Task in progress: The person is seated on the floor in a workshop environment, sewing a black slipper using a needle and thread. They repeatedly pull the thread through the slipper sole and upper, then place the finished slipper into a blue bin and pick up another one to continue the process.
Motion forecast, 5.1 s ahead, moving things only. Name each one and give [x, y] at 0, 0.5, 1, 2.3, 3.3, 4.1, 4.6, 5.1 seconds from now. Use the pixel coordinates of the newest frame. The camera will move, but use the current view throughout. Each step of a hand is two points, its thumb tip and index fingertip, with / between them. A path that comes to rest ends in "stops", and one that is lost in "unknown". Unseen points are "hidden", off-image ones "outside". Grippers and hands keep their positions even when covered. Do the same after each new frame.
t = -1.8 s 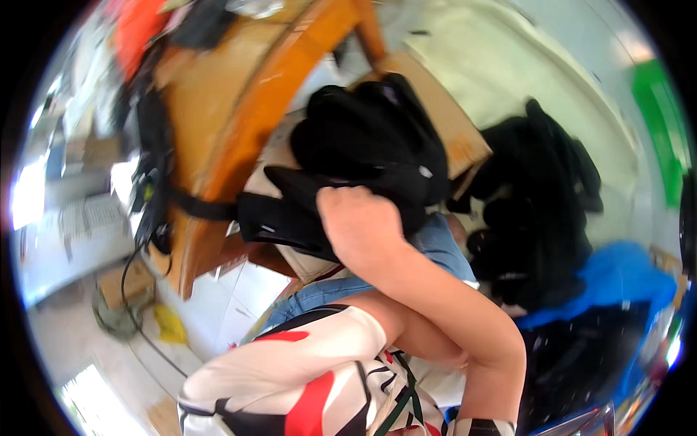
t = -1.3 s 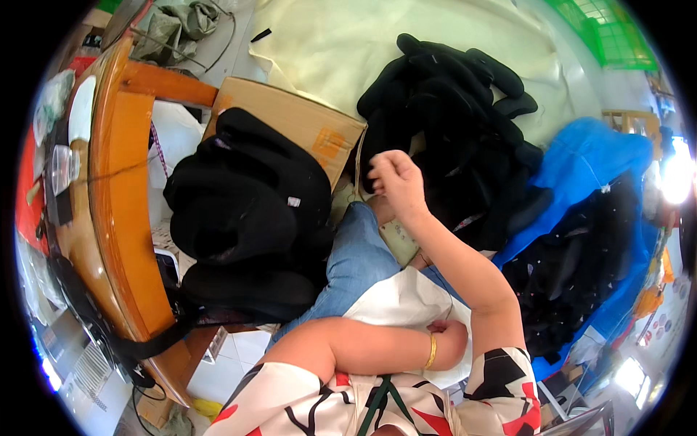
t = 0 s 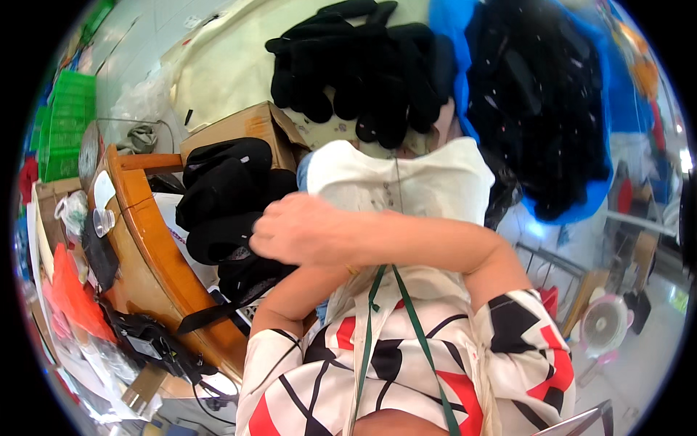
black plastic bag: [501, 191] [501, 191] [489, 213] [526, 230] [503, 209] [453, 212] [490, 202] [557, 245]
left hand: [412, 226]/[421, 219] [357, 168]/[355, 165] [347, 163]/[342, 162] [494, 218]/[494, 215] [472, 179]/[470, 179] [468, 223]/[482, 213] [478, 204]/[485, 202] [475, 178]/[471, 178]
right hand: [281, 249]/[273, 245] [464, 195]/[468, 195] [490, 218]/[512, 219] [462, 254]/[470, 241] [457, 212]/[454, 210] [408, 224]/[414, 218] [452, 223]/[462, 211] [516, 239]/[528, 216]

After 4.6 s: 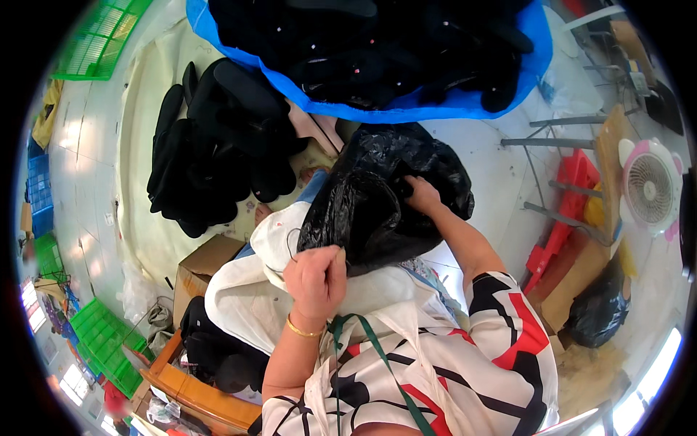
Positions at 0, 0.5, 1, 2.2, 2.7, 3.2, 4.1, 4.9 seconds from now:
black plastic bag: [384, 196] [391, 258] [386, 266] stops
bunch of small black bows: hidden [450, 230] [302, 391] [289, 369] [287, 423] stops
needle with black thread: hidden hidden hidden hidden [273, 348] [304, 346] [304, 321] [305, 336]
left hand: [339, 251]/[337, 252] [311, 230]/[309, 231] [222, 271]/[222, 274] [195, 290]/[193, 298] [264, 361]/[254, 336] [293, 353]/[282, 319] [294, 353]/[287, 357] [308, 346]/[297, 343]
right hand: [406, 198]/[406, 176] [445, 219]/[442, 173] [331, 358]/[305, 330] [331, 337]/[316, 334] [285, 345]/[274, 336] [299, 332]/[302, 340] [306, 326]/[308, 325] [318, 339]/[306, 332]

